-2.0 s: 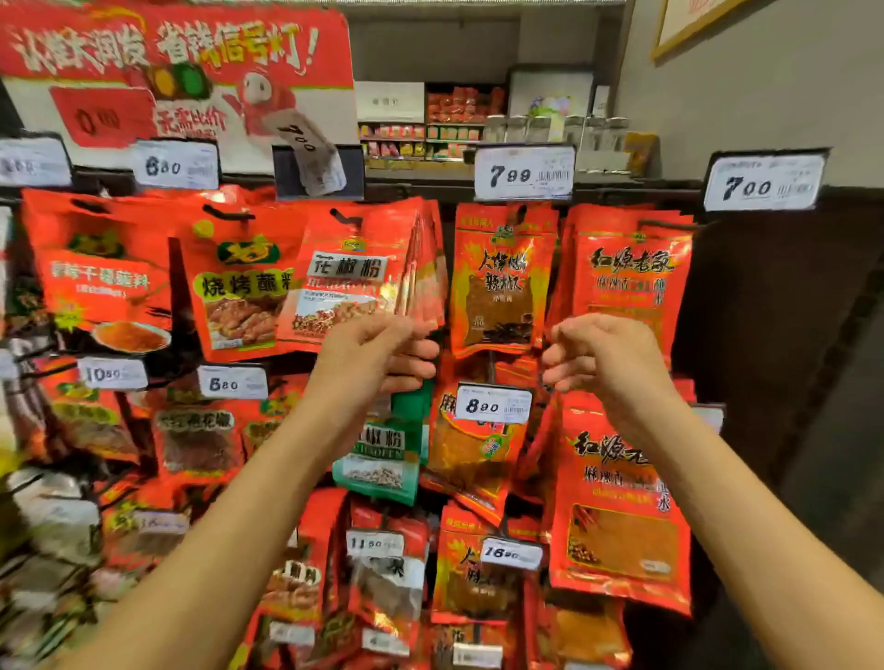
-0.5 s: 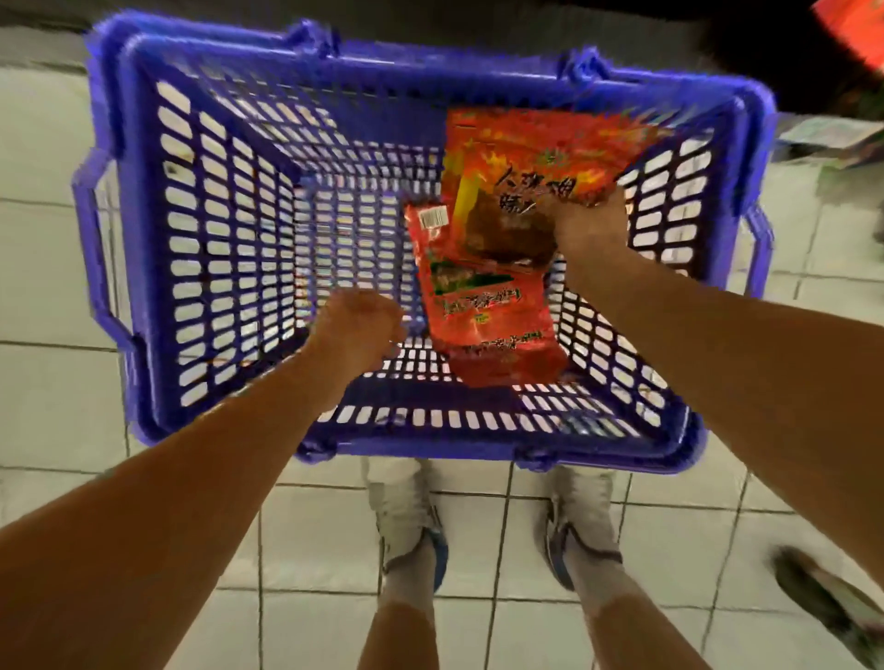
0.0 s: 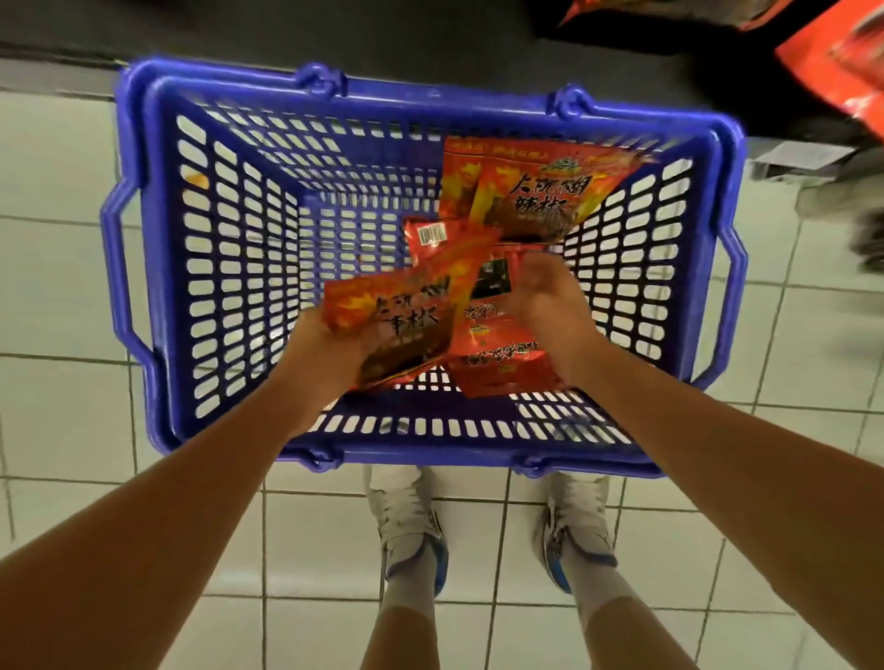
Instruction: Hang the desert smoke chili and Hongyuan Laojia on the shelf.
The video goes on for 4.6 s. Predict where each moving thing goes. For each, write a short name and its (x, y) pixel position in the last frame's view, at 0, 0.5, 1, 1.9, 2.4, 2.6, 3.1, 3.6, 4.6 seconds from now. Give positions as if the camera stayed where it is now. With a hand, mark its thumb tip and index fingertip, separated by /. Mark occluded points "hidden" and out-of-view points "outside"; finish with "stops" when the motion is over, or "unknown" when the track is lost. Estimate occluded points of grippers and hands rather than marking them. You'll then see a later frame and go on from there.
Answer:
flame-print chili packet: (407, 311) (360, 281) (294, 357) hidden hidden hidden hidden hidden hidden
flame-print chili packet: (536, 193) (504, 205) (660, 303) hidden hidden hidden hidden hidden hidden
left hand: (390, 327)/(388, 317) (353, 285)/(357, 295) (241, 271)/(284, 269) unknown
right hand: (498, 307)/(511, 267) (516, 191)/(534, 192) (724, 137)/(695, 187) unknown

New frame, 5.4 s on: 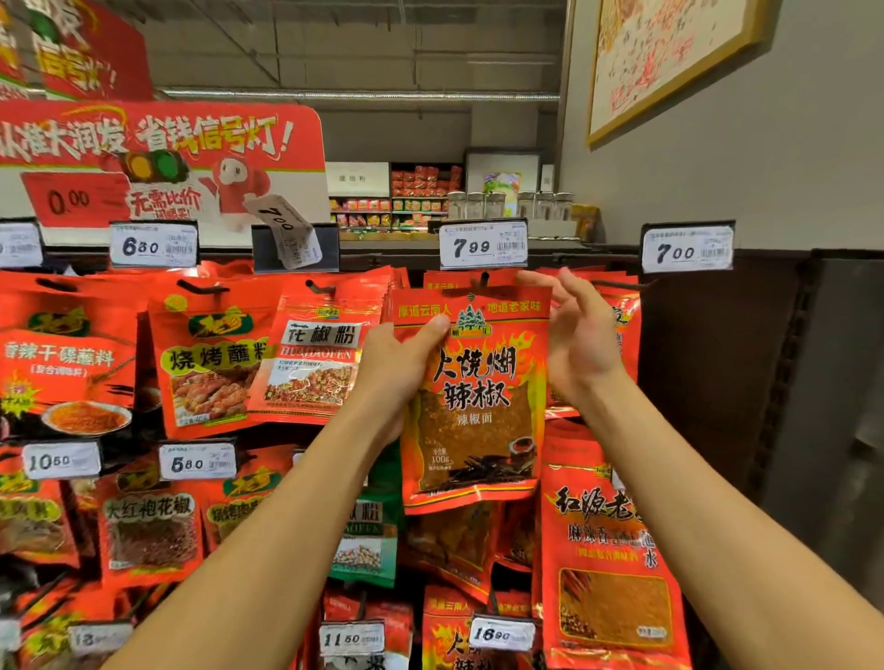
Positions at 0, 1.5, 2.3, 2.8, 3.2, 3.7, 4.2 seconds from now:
flame-print chili packet: (472, 397) (479, 380) (471, 349) stops
left hand: (446, 323)/(449, 335) (459, 286)/(452, 306) (453, 286)/(437, 302) (410, 360)/(423, 364) outside outside outside
right hand: (544, 272)/(514, 280) (493, 276)/(501, 293) (507, 292)/(511, 290) (551, 380)/(543, 384) outside outside outside

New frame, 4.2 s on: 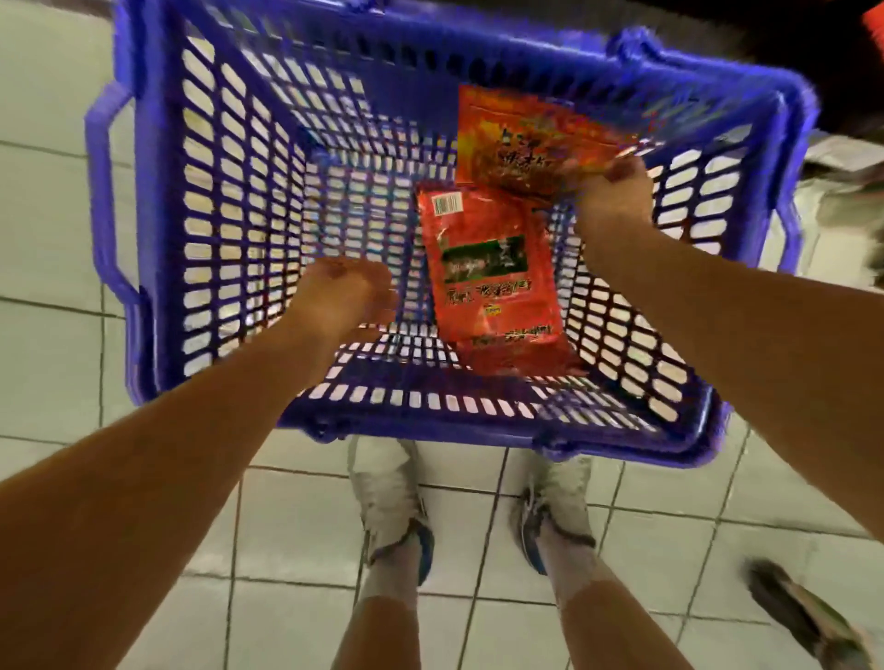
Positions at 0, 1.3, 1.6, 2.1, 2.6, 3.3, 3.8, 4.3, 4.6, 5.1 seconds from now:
flame-print chili packet: (539, 149) (342, 179) (342, 91) hidden hidden hidden hidden hidden hidden hidden
red Hongyuan Laojia packet: (488, 265) (507, 230) (695, 313) hidden hidden hidden hidden hidden hidden hidden
left hand: (384, 279)/(393, 282) (327, 277)/(331, 236) (354, 278)/(355, 198) unknown
right hand: (561, 167)/(586, 167) (606, 229)/(578, 234) (842, 111)/(789, 121) unknown

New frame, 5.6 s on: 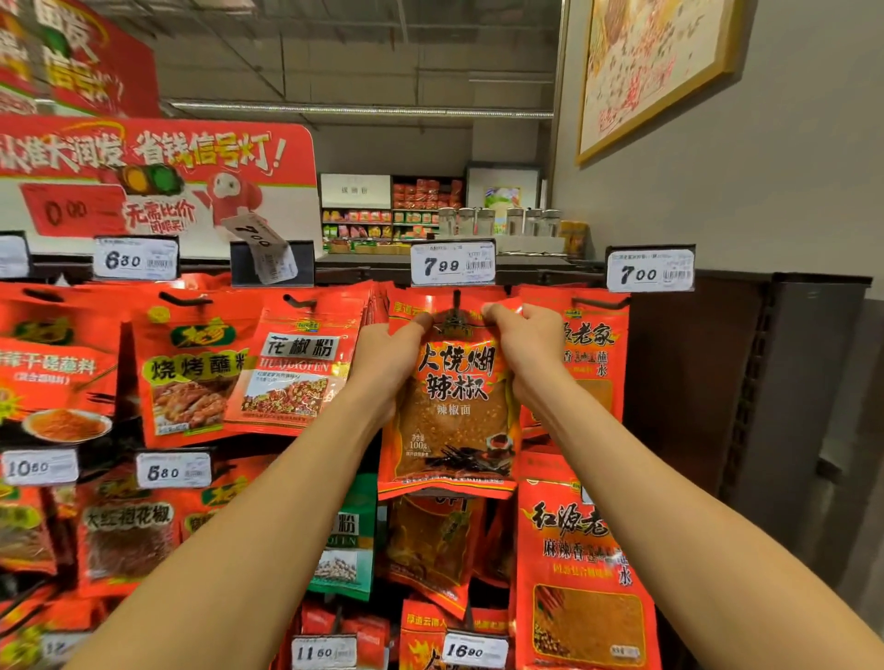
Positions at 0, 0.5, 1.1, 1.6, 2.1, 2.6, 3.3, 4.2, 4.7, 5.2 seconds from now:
flame-print chili packet: (450, 391) (456, 362) (482, 325) stops
left hand: (431, 314)/(427, 334) (432, 305)/(419, 323) (360, 445)/(370, 450) outside outside outside outside outside outside outside/(305, 660)
right hand: (480, 305)/(495, 328) (489, 305)/(501, 302) (508, 432)/(498, 437) outside outside outside outside outside outside (504, 640)/(498, 632)

